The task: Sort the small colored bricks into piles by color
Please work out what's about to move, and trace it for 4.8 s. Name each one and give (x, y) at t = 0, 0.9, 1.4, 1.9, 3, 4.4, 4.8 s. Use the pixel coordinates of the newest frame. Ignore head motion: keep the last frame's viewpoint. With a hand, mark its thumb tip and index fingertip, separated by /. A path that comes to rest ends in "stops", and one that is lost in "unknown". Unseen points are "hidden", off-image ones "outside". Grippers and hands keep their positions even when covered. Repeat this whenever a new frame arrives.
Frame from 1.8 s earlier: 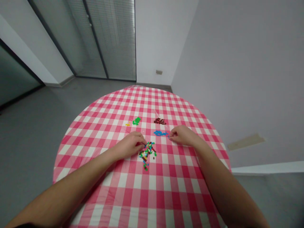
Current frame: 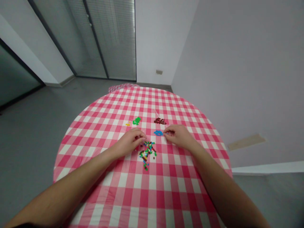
left hand: (145, 139)/(146, 142) (145, 144)/(145, 147) (143, 146)/(144, 148) (145, 142)/(146, 146) (145, 140)/(146, 141) (140, 146)/(146, 150) (140, 147)/(146, 151)
right hand: (165, 135)/(163, 136) (162, 138)/(160, 140) (160, 138)/(158, 141) (157, 139)/(155, 140) (172, 130)/(171, 133) (153, 146)/(151, 147) (153, 146)/(152, 147)

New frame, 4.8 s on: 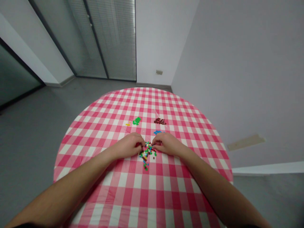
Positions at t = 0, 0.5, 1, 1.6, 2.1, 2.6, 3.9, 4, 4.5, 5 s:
small blue brick: hidden (154, 147) (160, 141) (168, 133) hidden hidden hidden hidden hidden hidden
small blue brick: hidden hidden hidden hidden hidden (149, 147) (166, 132) (170, 134) (167, 134) hidden
left hand: (140, 147)/(146, 151) (140, 147)/(146, 150) (140, 146)/(145, 150) (139, 146)/(145, 150) (143, 144)/(148, 145) (143, 145)/(145, 148) (144, 146)/(144, 150) (144, 146)/(144, 150) (137, 144)/(143, 145) (135, 142)/(141, 145)
right hand: (153, 146)/(152, 147) (156, 147)/(154, 150) (164, 142)/(161, 143) (172, 134)/(167, 133) (162, 134)/(159, 134) (153, 149)/(148, 150) (166, 134)/(166, 136) (171, 133)/(171, 137) (167, 133)/(168, 136) (154, 145)/(152, 146)

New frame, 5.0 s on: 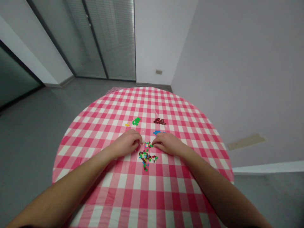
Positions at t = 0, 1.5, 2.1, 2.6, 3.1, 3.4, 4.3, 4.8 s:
small brown brick: hidden hidden hidden hidden hidden (149, 150) (165, 126) (164, 124)
left hand: (134, 143)/(140, 146) (134, 127)/(134, 124) (131, 127)/(133, 127) (132, 128)/(135, 128) (142, 147)/(143, 151) (142, 148)/(143, 151) (142, 150)/(143, 151) (142, 152)/(140, 154)
right hand: (154, 145)/(152, 146) (149, 142)/(152, 139) (151, 143)/(148, 143) (153, 148)/(152, 150) (151, 149)/(148, 151) (149, 151)/(147, 152) (166, 127)/(164, 127) (167, 128)/(162, 127)

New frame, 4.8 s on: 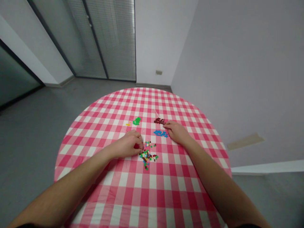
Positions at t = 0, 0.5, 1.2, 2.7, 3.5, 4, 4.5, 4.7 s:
small blue brick: hidden hidden (151, 155) (167, 139) hidden hidden hidden hidden
small red brick: hidden hidden hidden hidden hidden (142, 143) (140, 138) (140, 137)
left hand: (143, 151)/(141, 153) (147, 162)/(149, 162) (148, 160)/(148, 161) (142, 150)/(142, 152) (135, 146)/(136, 149) (140, 144)/(140, 148) (138, 138)/(140, 140) (138, 137)/(138, 138)
right hand: (167, 128)/(162, 127) (158, 149)/(156, 154) (157, 155)/(152, 161) (170, 140)/(172, 145) (160, 151)/(158, 155) (157, 150)/(157, 153) (157, 162)/(154, 164) (157, 162)/(154, 163)

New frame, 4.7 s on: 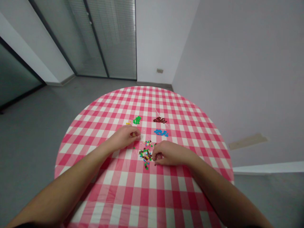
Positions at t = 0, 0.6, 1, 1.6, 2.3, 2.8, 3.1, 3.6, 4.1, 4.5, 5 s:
small red brick: (140, 136) (127, 129) (127, 129) hidden hidden hidden hidden hidden hidden hidden hidden
small white brick: hidden hidden hidden hidden hidden hidden (150, 147) (148, 144) (146, 141) (127, 140) (128, 137)
left hand: (138, 136)/(138, 137) (125, 130)/(125, 131) (125, 130)/(126, 131) (143, 144)/(143, 146) (124, 129)/(126, 132) (123, 130)/(127, 131) (123, 130)/(127, 130) (145, 142)/(147, 143) (145, 142)/(145, 144) (126, 141)/(125, 146) (126, 139)/(125, 142)
right hand: (158, 162)/(154, 163) (159, 161)/(158, 161) (159, 161)/(158, 162) (159, 161)/(157, 163) (157, 153)/(152, 157) (157, 153)/(151, 156) (155, 150)/(150, 150) (150, 145)/(155, 144) (150, 143)/(152, 142) (152, 147)/(151, 148) (155, 147)/(154, 149)

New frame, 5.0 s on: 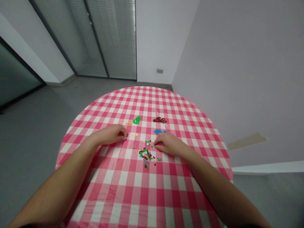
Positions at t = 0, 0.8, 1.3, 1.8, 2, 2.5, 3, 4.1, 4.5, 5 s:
small green brick: hidden hidden (150, 146) (150, 141) (150, 141) (149, 141) (137, 125) hidden hidden hidden
small green brick: hidden hidden hidden hidden hidden hidden (149, 140) (151, 137) (151, 139) (134, 123)
left hand: (126, 138)/(126, 141) (125, 135)/(125, 138) (125, 133)/(124, 136) (141, 136)/(141, 138) (149, 143)/(150, 146) (148, 141)/(148, 145) (134, 127)/(135, 129) (148, 138)/(148, 139) (150, 139)/(149, 141) (135, 125)/(134, 126)
right hand: (155, 146)/(154, 149) (152, 147)/(150, 148) (152, 147)/(150, 148) (151, 143)/(149, 143) (151, 142)/(148, 143) (148, 143)/(148, 142) (149, 142)/(148, 143) (150, 137)/(157, 138) (149, 140)/(156, 138) (151, 136)/(157, 137)

